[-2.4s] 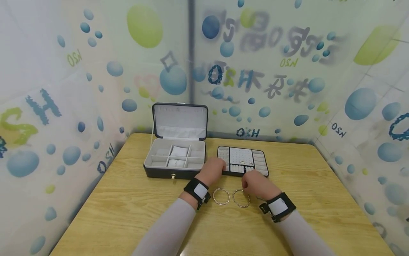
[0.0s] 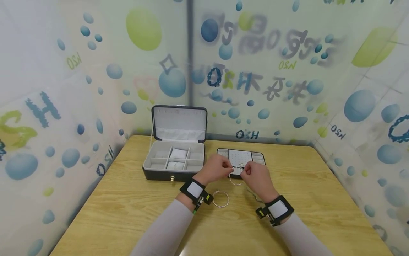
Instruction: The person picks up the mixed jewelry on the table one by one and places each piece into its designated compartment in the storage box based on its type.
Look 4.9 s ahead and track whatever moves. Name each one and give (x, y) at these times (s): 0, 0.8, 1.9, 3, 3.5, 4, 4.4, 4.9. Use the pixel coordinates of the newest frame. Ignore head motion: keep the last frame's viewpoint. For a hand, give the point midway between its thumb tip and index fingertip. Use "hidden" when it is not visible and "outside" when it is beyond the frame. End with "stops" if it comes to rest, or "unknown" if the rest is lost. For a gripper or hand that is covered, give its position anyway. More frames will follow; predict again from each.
silver bangle: (236, 176) (231, 174) (198, 161) (196, 164) (197, 165) (196, 168) stops
left hand: (229, 171) (224, 166) (190, 156) (186, 164) (188, 165) (189, 165) (192, 163) (196, 163)
right hand: (242, 173) (235, 172) (210, 169) (199, 170) (200, 171) (214, 181) (217, 189) (216, 192)

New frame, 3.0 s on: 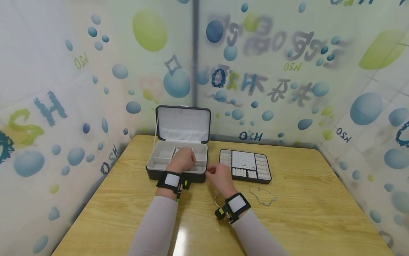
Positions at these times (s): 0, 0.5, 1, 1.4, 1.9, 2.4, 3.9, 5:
silver bangle: (220, 201) (220, 201) (220, 201) (220, 201) (219, 200) (211, 187) (209, 166) (197, 159)
left hand: (189, 165) (191, 165) (192, 166) (195, 163) (199, 163) (201, 165) (201, 161) (187, 154)
right hand: (202, 171) (203, 171) (217, 182) (220, 190) (219, 193) (213, 183) (212, 166) (201, 170)

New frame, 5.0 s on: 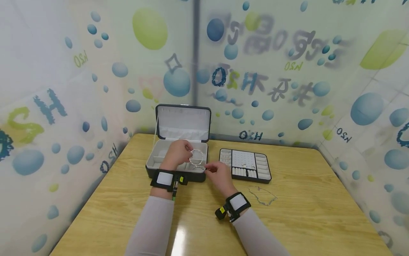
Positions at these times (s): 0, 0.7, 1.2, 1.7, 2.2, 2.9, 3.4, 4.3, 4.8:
silver bangle: (197, 158) (175, 157) (168, 157) (164, 158) (162, 161) (163, 163) (163, 164) hidden hidden
left hand: (187, 154) (171, 152) (164, 149) (160, 151) (157, 154) (157, 157) (158, 161) (162, 157) (174, 159)
right hand: (201, 169) (201, 169) (201, 169) (201, 169) (201, 169) (201, 169) (201, 169) (201, 169) (226, 174)

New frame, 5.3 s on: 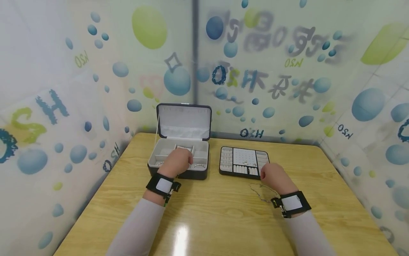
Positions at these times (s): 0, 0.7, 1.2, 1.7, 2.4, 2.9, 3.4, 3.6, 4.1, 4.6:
thin chain bracelet: (261, 194) (261, 194) (262, 193) (261, 194) (250, 192) (238, 189) (236, 190) (235, 190) (229, 189) (220, 184)
left hand: (185, 163) (187, 164) (186, 166) (193, 166) (215, 178) (232, 189) (234, 188) (233, 187) (227, 180) (220, 173)
right hand: (263, 179) (267, 185) (267, 188) (262, 188) (250, 182) (241, 180) (238, 183) (237, 183) (236, 183) (227, 181)

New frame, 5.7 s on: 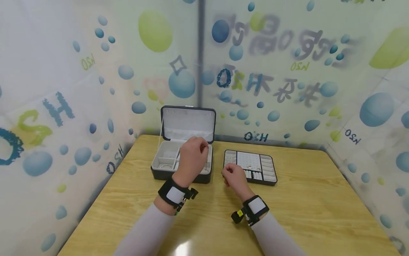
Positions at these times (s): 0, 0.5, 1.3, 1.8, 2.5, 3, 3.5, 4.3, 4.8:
thin chain bracelet: (206, 160) (198, 155) (195, 154) (194, 154) (191, 152) (190, 153) (193, 141) (206, 129) (207, 127)
left hand: (204, 145) (193, 140) (190, 142) (189, 141) (185, 140) (183, 141) (188, 131) (203, 116) (203, 113)
right hand: (219, 172) (212, 156) (207, 137) (206, 138) (208, 136) (207, 139) stops

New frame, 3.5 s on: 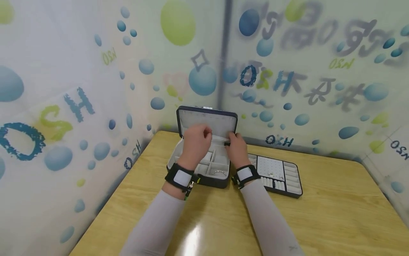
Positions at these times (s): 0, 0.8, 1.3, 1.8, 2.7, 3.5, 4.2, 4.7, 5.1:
thin chain bracelet: (212, 144) (226, 130) (227, 128) (227, 125) (227, 126) (224, 124) stops
left hand: (207, 132) (224, 117) (223, 114) (223, 112) (225, 114) (210, 134) (195, 149) (204, 152) (224, 158)
right hand: (223, 142) (224, 141) (224, 141) (224, 142) (224, 142) (224, 141) (224, 139) (238, 147) (261, 159)

